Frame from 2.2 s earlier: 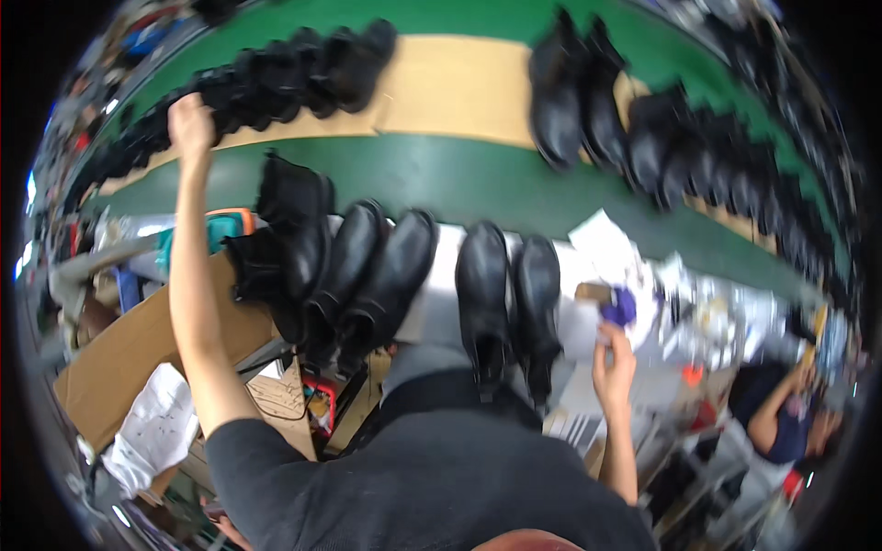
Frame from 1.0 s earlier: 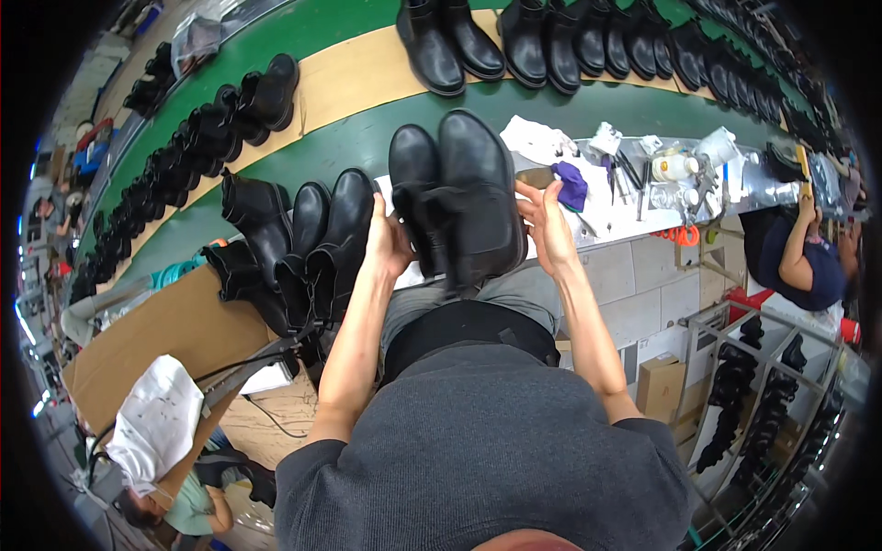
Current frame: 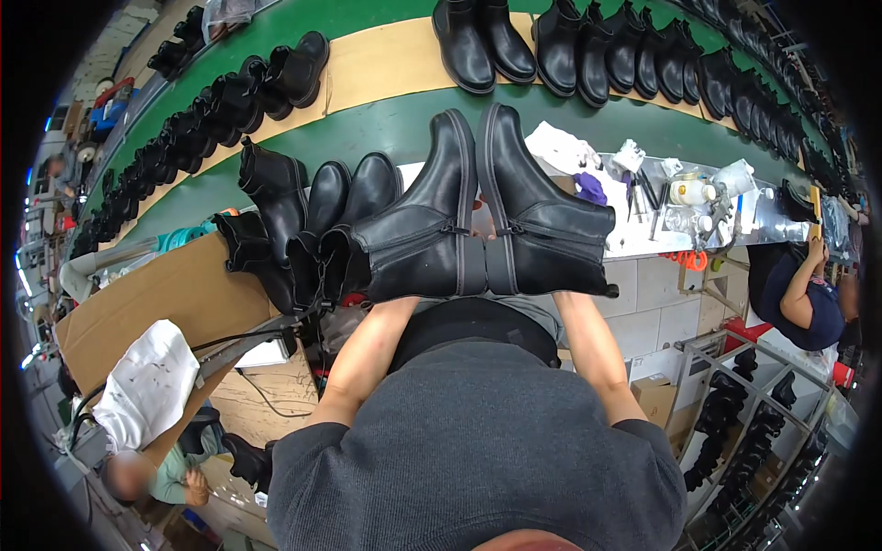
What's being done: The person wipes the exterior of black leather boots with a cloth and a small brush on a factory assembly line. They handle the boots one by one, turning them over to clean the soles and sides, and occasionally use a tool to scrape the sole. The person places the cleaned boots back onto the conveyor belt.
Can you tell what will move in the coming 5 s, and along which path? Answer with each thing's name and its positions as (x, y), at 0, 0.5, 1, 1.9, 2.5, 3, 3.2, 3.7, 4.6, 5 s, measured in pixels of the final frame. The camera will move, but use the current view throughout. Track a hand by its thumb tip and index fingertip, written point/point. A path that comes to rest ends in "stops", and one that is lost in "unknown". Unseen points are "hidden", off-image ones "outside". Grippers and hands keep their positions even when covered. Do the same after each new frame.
black leather ankle boot: (420, 227) (453, 201) (445, 127) (453, 143) (471, 135) (494, 138) (473, 136) (447, 142) (432, 148) (445, 142)
black leather ankle boot: (537, 220) (528, 192) (501, 123) (510, 208) stops
purple-handled pen tool: (630, 193) (630, 193) (630, 193) (630, 193) (630, 193) (630, 193) (630, 193) (563, 176) (548, 177) (549, 177)
left hand: (439, 202)/(472, 200) (431, 220)/(429, 172) (407, 142)/(439, 151) (393, 171)/(436, 176) (395, 163)/(432, 170) (402, 159)/(437, 167) (403, 161)/(433, 171) (417, 171)/(459, 169) (414, 178)/(458, 173) (410, 176)/(458, 173)
right hand: (554, 194)/(519, 204) (553, 172)/(543, 181) (537, 133)/(518, 144) (636, 216)/(635, 211) (625, 204)/(637, 193) (573, 226)/(577, 212) (608, 220)/(611, 209) (518, 185)/(523, 169) (498, 179)/(505, 171) (489, 180)/(497, 173)

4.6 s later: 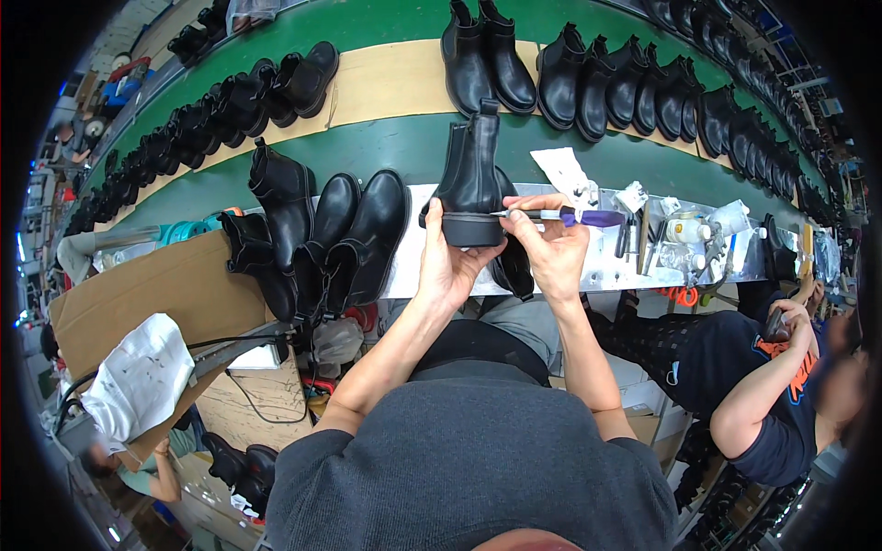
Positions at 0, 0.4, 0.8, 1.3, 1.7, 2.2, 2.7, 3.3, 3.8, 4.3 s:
black leather ankle boot: (469, 182) (493, 179) (482, 179) (487, 244) stops
black leather ankle boot: (513, 262) (513, 262) (513, 262) (513, 262) (545, 183) (545, 185) (550, 187) (552, 186) (569, 190) (546, 237)
purple-handled pen tool: (565, 216) (563, 216) (559, 212) (556, 256) (652, 242) (606, 252) (619, 248) (624, 247) (631, 248) (624, 253)
left hand: (431, 202)/(472, 200) (427, 200)/(473, 201) (408, 203)/(459, 204) (484, 313)/(469, 276) (549, 246)/(502, 190) (557, 249)/(497, 192) (560, 250)/(507, 196) (548, 246)/(505, 188) (563, 252)/(540, 206) (509, 289)/(527, 212)
right hand: (514, 212)/(521, 205) (506, 212)/(513, 206) (515, 206)/(517, 199) (538, 249)/(545, 236) (634, 232)/(622, 216) (564, 233)/(571, 224) (576, 232)/(579, 224) (580, 232)/(583, 222) (589, 234)/(596, 231) (569, 261)/(568, 248)

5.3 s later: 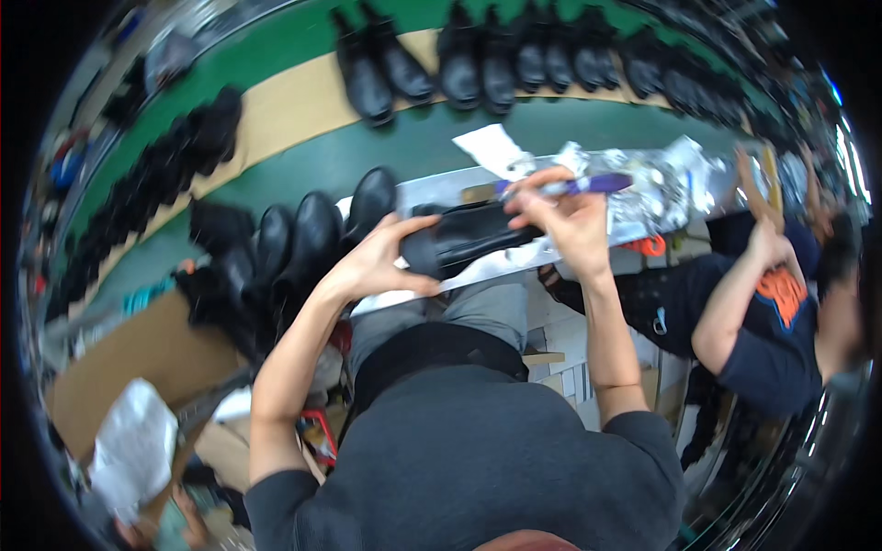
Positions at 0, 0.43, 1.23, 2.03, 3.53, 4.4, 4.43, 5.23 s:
black leather ankle boot: (466, 237) (429, 200) (415, 220) (426, 204) (427, 198) (423, 207) (423, 208) (484, 222)
purple-handled pen tool: (579, 185) (557, 199) hidden hidden hidden hidden hidden hidden
thin scraping tool: hidden hidden (603, 193) (449, 161) (425, 147) (429, 155) (432, 154) hidden
left hand: (434, 292)/(435, 219) (385, 219)/(382, 175) (360, 147)/(391, 159) (397, 109)/(430, 136) (391, 104)/(428, 132) (389, 111)/(424, 136) (388, 112)/(424, 136) (425, 244)/(429, 224)
right hand: (536, 190)/(534, 183) (551, 227)/(560, 227) (602, 193)/(603, 179) (465, 168)/(459, 154) (451, 152)/(442, 144) (446, 161)/(441, 152) (449, 161)/(442, 154) (543, 218)/(490, 200)

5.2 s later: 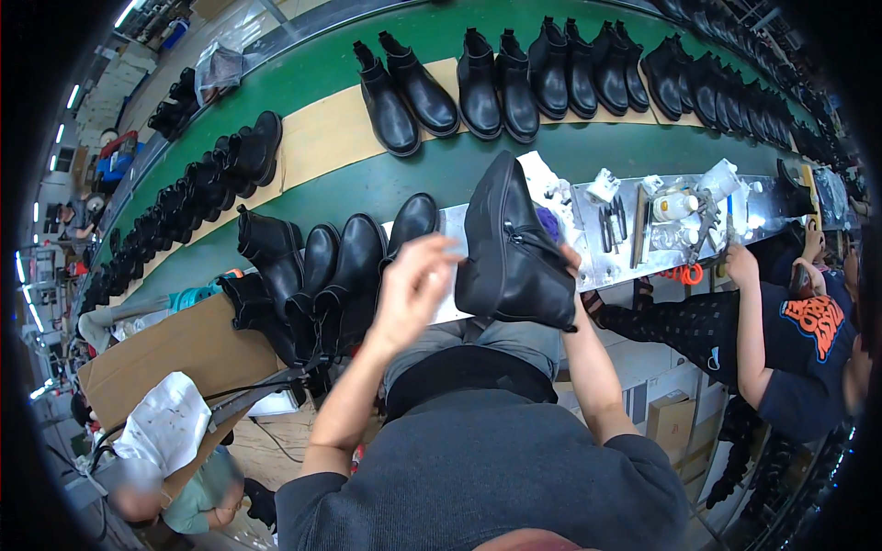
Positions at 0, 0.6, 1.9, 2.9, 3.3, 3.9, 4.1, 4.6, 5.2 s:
black leather ankle boot: (412, 227) (400, 262) (426, 334) (411, 260) (410, 252) (279, 141) (292, 132) (280, 144) (280, 144)
black leather ankle boot: (513, 251) (507, 265) (516, 313) (456, 256) (456, 255) (311, 125) (316, 123) (307, 132) (307, 132)
black leather ankle boot: (386, 103) (386, 103) (386, 103) (386, 103) (386, 103) (386, 103) (386, 103) (384, 123) (451, 156)
black leather ankle boot: (420, 88) (420, 88) (420, 88) (420, 88) (420, 88) (420, 88) (420, 88) (407, 94) (389, 186)
stained white cloth: (551, 190) (551, 190) (551, 190) (551, 190) (596, 197) (588, 195) stops
purple cloth: (549, 223) (549, 223) (549, 223) (549, 223) (549, 223) (546, 237) (549, 234) (578, 228) (578, 228)
small brown brush block: (518, 222) (518, 222) (518, 222) (518, 222) (518, 222) (518, 222) (518, 222) (518, 222) (540, 234)
left hand: (449, 273)/(454, 254) (421, 252)/(392, 192) (426, 256)/(429, 251) (418, 295)/(405, 294) (434, 291)/(424, 295) (283, 144)/(274, 143) (288, 134)/(269, 130) (380, 64)/(365, 65) (430, 214)/(436, 202)
right hand: (569, 247)/(519, 229) (551, 246)/(517, 221) (519, 246)/(507, 277) (582, 232)/(587, 211) (638, 233)/(639, 217) (559, 236)/(568, 207) (550, 250)/(554, 226) (523, 241)/(520, 209) (540, 238)/(549, 217)

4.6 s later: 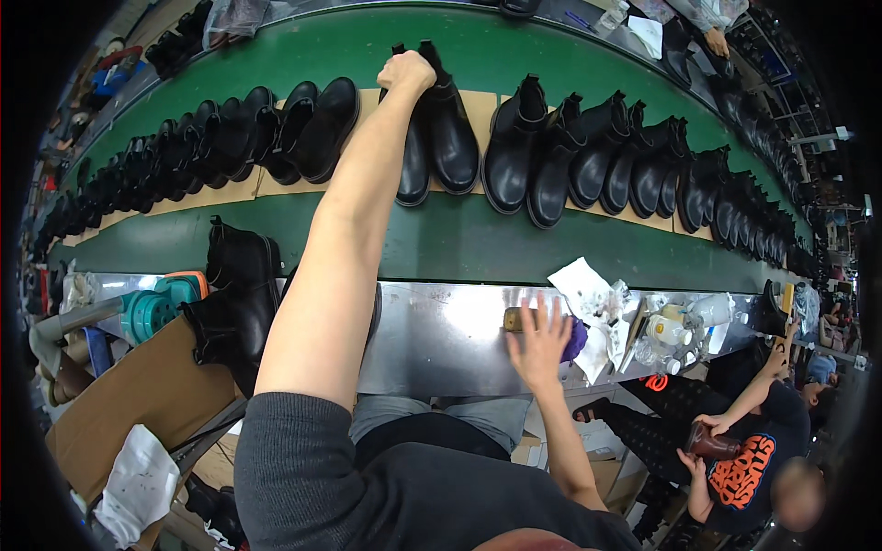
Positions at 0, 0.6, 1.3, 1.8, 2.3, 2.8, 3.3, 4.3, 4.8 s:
black leather ankle boot: (411, 152) (491, 261) (484, 342) (501, 344) (478, 343) (521, 361) (517, 366) (506, 280) (495, 329)
black leather ankle boot: (449, 127) (409, 270) (431, 345) (442, 340) (410, 311) (403, 349) (399, 355) (439, 273) (425, 328)
small brown brush block: (518, 320) (538, 334) stops
left hand: (432, 77)/(413, 70) (453, 332)/(463, 321) (346, 337)/(397, 336) (384, 334)/(427, 342) (409, 345)/(435, 333) (405, 363)/(434, 362) (404, 360)/(422, 346) (391, 308)/(429, 303) (399, 361)/(430, 337)
right hand: (519, 336)/(528, 306) (536, 338)/(552, 318) (520, 343)/(491, 337) (555, 371)/(518, 348) (537, 375)/(526, 336) (535, 362)/(492, 352) (547, 367)/(512, 345) (545, 311)/(520, 314) (533, 343)/(505, 319)

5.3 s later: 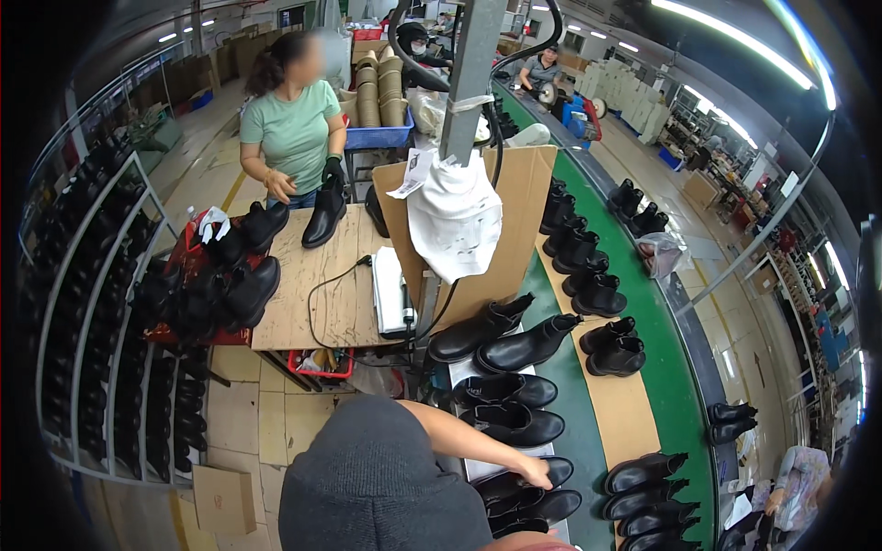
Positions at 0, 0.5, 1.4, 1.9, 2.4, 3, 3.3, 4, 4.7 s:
black leather ankle boot: (540, 510) (528, 507) (512, 550) outside outside (527, 512) (536, 516) (543, 505) (541, 502)
black leather ankle boot: (526, 478) (512, 478) (502, 485) (505, 486) (524, 479) (512, 482) (542, 480) (549, 471) (534, 448)
left hand: (550, 488)/(537, 478) (535, 500)/(566, 451) (547, 495)/(564, 473) (572, 485)/(571, 476) (572, 471)/(565, 489) (546, 491)/(560, 457) (513, 509)/(506, 500) (519, 493)/(522, 480) (511, 481)/(528, 488)
right hand: (558, 521)/(543, 518) (546, 491)/(561, 506) (545, 530)/(546, 526) (573, 529)/(557, 522) (564, 533)/(543, 521) (549, 518)/(553, 519) (536, 533)/(526, 533) (546, 516)/(554, 522) (608, 534)/(623, 518)

